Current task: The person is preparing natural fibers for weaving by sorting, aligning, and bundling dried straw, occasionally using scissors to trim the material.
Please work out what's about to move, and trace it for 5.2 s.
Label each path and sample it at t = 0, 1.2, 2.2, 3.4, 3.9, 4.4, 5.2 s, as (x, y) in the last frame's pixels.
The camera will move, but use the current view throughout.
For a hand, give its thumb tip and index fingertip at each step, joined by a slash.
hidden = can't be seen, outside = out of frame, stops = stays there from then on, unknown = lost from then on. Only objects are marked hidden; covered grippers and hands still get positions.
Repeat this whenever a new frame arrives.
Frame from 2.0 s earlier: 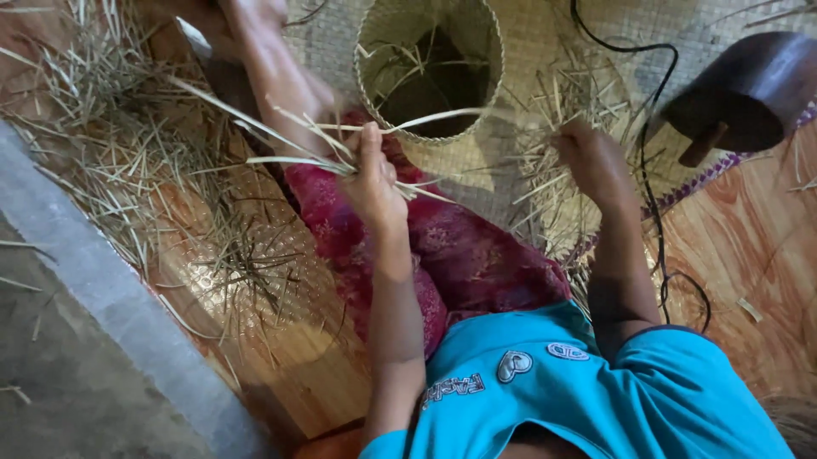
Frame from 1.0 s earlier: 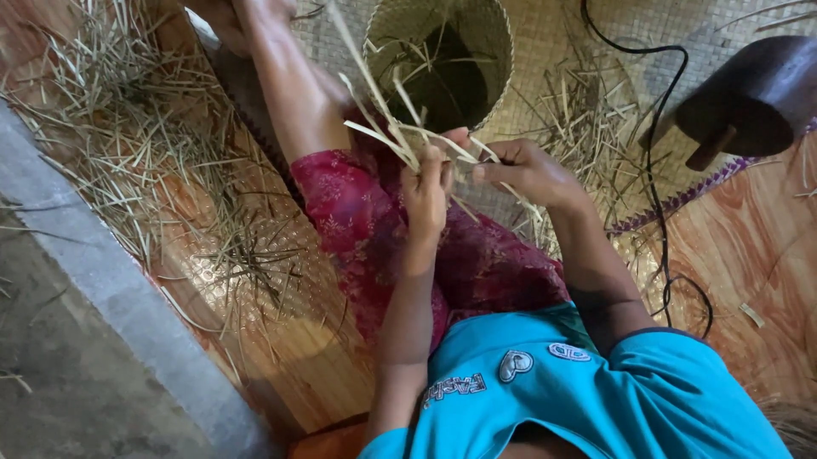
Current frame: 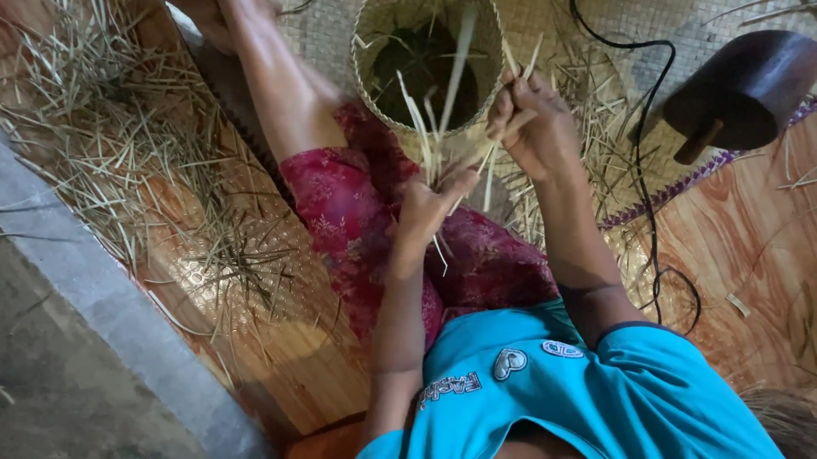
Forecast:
bundle of dried straw strips: (430, 179) (370, 196) (394, 184) (360, 189) (374, 199) (430, 200) (388, 184)
few short straw strips: (513, 96) (463, 66) hidden hidden hidden hidden hidden
left hand: (469, 178)/(460, 189) (394, 189)/(394, 184) (430, 170)/(422, 185) (374, 171)/(383, 159) (378, 183)/(397, 169) (459, 195)/(457, 190) (400, 167)/(414, 173)
right hand: (520, 82)/(507, 79) (540, 18)/(543, 9) (442, 121)/(443, 123) (523, 78)/(525, 70) (483, 152)/(491, 146) (541, 168)/(538, 175) (497, 238)/(490, 230)

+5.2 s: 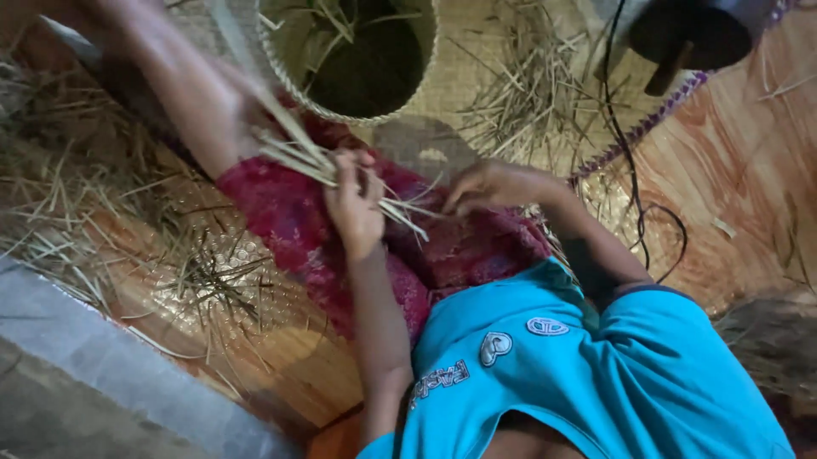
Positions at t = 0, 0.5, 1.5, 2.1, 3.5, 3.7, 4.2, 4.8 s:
bundle of dried straw strips: (332, 175) (338, 170) (346, 169) (419, 174) (370, 184) (376, 178) (345, 166) (326, 159)
long thin straw strip: hidden hidden hidden (505, 38) (413, 67) (414, 69) hidden hidden
left hand: (341, 154)/(358, 158) (334, 155)/(346, 151) (348, 147)/(362, 152) (456, 168)/(446, 167) (419, 168)/(409, 181) (420, 169)/(408, 166) (396, 152)/(387, 151) (347, 140)/(357, 131)
right hand: (460, 210)/(451, 203) (474, 127)/(468, 101) (529, 52)/(526, 85) (524, 31)/(511, 28) (416, 120)/(419, 115) (413, 122)/(417, 122) (399, 184)/(403, 176) (390, 133)/(386, 149)

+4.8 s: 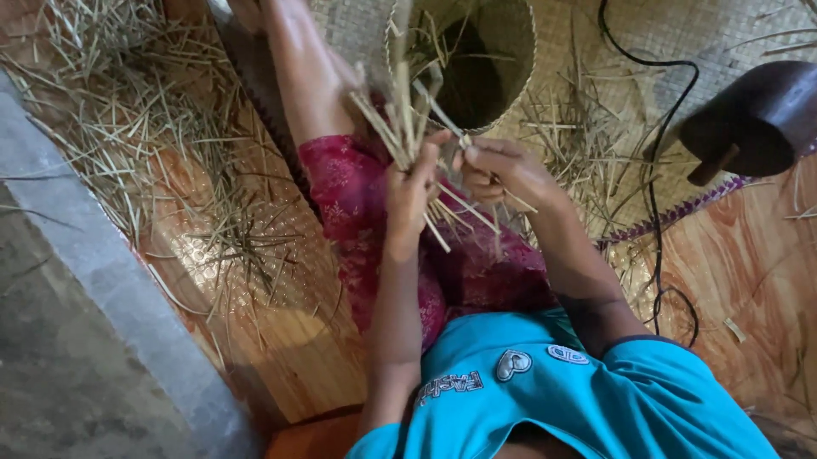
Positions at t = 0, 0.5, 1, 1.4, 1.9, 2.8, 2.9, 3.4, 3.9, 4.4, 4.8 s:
bundle of dried straw strips: (407, 156) (353, 149) (403, 145) (431, 167) (401, 168) (384, 166) (378, 168) (389, 169) (466, 183) (450, 196) (414, 198)
folded straw strip: (472, 153) (515, 131) (562, 107) (521, 94) hidden hidden hidden hidden hidden hidden hidden
straight straw strip: hidden hidden hidden hidden hidden hidden hidden hidden (573, 127) (577, 106) hidden
left hand: (433, 143)/(442, 140) (376, 113)/(380, 112) (436, 126)/(438, 120) (474, 170)/(470, 165) (440, 164)/(439, 162) (385, 147)/(411, 144) (378, 149)/(404, 145) (388, 159)/(412, 147) (509, 174)/(507, 174) (475, 189)/(473, 190) (438, 187)/(441, 189)
right hand: (470, 149)/(463, 161) (525, 148)/(517, 152) (572, 85)/(556, 70) (538, 56)/(526, 52) outside (532, 76)/(543, 44) (574, 80)/(579, 65) (556, 135)/(562, 140) (559, 150)/(553, 152) (573, 105)/(573, 110) (505, 101)/(511, 81)

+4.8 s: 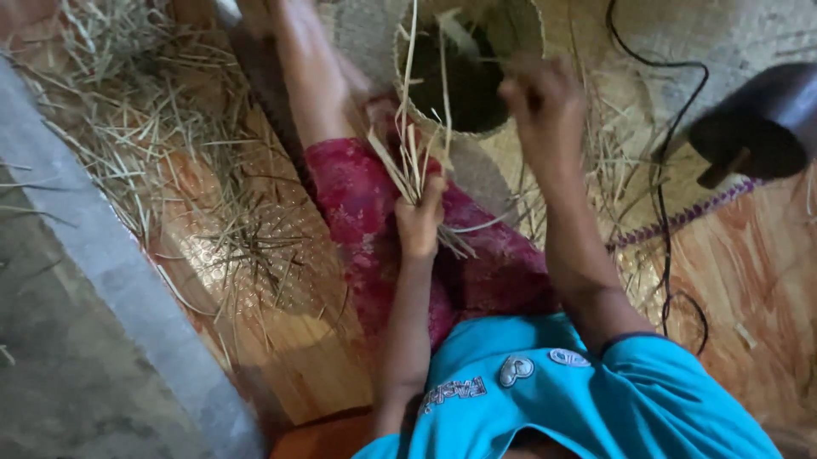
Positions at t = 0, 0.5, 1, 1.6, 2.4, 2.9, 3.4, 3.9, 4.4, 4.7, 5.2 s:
bundle of dried straw strips: (414, 191) (401, 184) (383, 186) (412, 181) (409, 180) (395, 167) (394, 167) (394, 167) (396, 162) (398, 167) (405, 169)
left hand: (437, 180)/(440, 182) (429, 158)/(431, 155) (406, 160)/(406, 155) (448, 170)/(444, 169) (431, 175)/(392, 144) (401, 159)/(412, 158) (405, 158)/(415, 156) (402, 158)/(412, 154) (405, 158)/(416, 158) (405, 158)/(415, 155) (412, 158)/(421, 156)
right hand: (503, 91)/(509, 70) (448, 187)/(449, 179) (488, 183)/(488, 177) (515, 160)/(508, 157) (562, 101)/(559, 105) (531, 154)/(535, 154) (539, 135)/(545, 116) (580, 102)/(575, 112) (584, 38)/(581, 19) (490, 52)/(497, 40) (536, 168)/(535, 162)

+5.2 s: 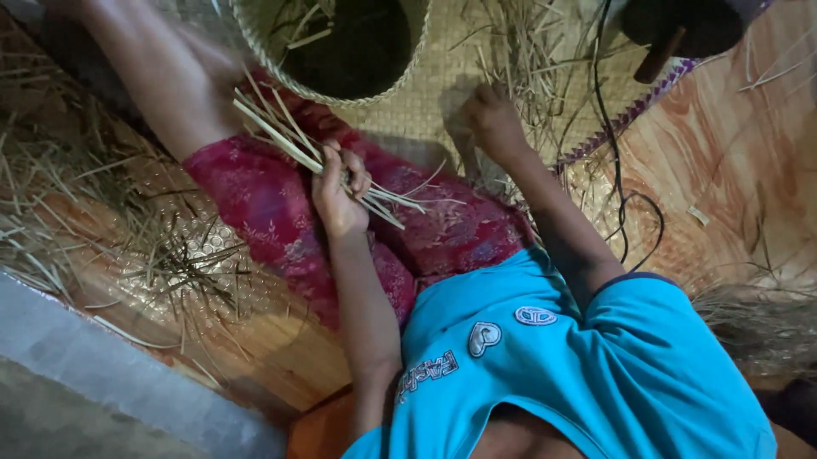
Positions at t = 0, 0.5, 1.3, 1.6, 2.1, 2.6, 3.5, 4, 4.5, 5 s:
bundle of dried straw strips: (322, 166) (320, 163) (317, 159) (325, 159) (329, 163) (330, 163) (333, 174) (336, 171) (332, 175) (345, 173)
small pile of loose straw scraps: (530, 64) (530, 64) (530, 64) (530, 64) (530, 64) (493, 68) (467, 78) (461, 93) (461, 87) (462, 81)
short straw scraps: hidden hidden (475, 46) (378, 1) hidden hidden hidden hidden hidden hidden
left hand: (325, 151)/(335, 146) (325, 150)/(334, 143) (330, 155)/(341, 152) (341, 159)/(345, 152) (335, 151)/(343, 146) (336, 152)/(343, 149) (334, 166)/(341, 159) (337, 163)/(345, 157) (337, 169)/(343, 158) (347, 166)/(350, 154)
right hand: (468, 119)/(466, 113) (451, 108)/(447, 92) (488, 23)/(483, 18) outside (522, 71)/(547, 46) (458, 82)/(484, 54) (452, 99)/(474, 50) (468, 201)/(487, 142) unknown

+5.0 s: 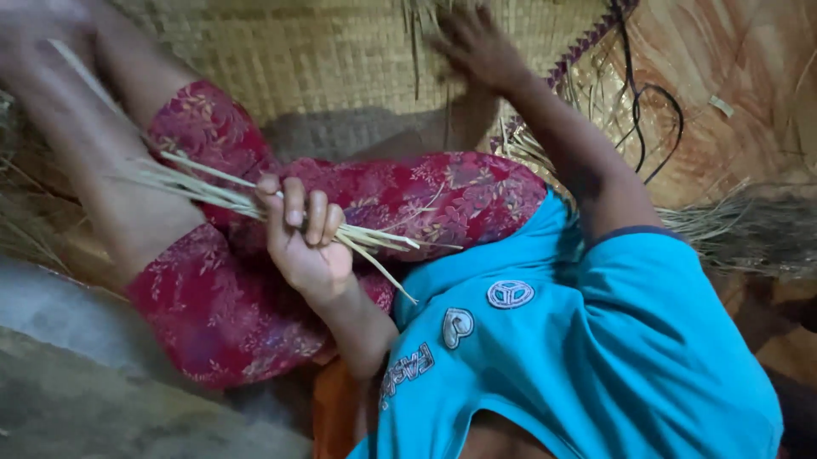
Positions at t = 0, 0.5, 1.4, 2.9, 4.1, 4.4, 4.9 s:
bundle of dried straw strips: (266, 210) (269, 219) (277, 210) (275, 201) (155, 218) (148, 217) (164, 233)
small pile of loose straw scraps: (428, 15) outside stops
left hand: (267, 199)/(266, 187) (271, 207)/(270, 195) (274, 195)/(282, 185) (279, 181)/(284, 173) (183, 180)/(188, 164) (129, 192)/(135, 165) (180, 208)/(180, 196)
right hand: (439, 76)/(428, 36) (501, 130)/(492, 133) (437, 143)/(454, 129) (441, 48)/(437, 43) (402, 43)/(397, 29) (227, 46)/(206, 24) (412, 41)/(411, 33)

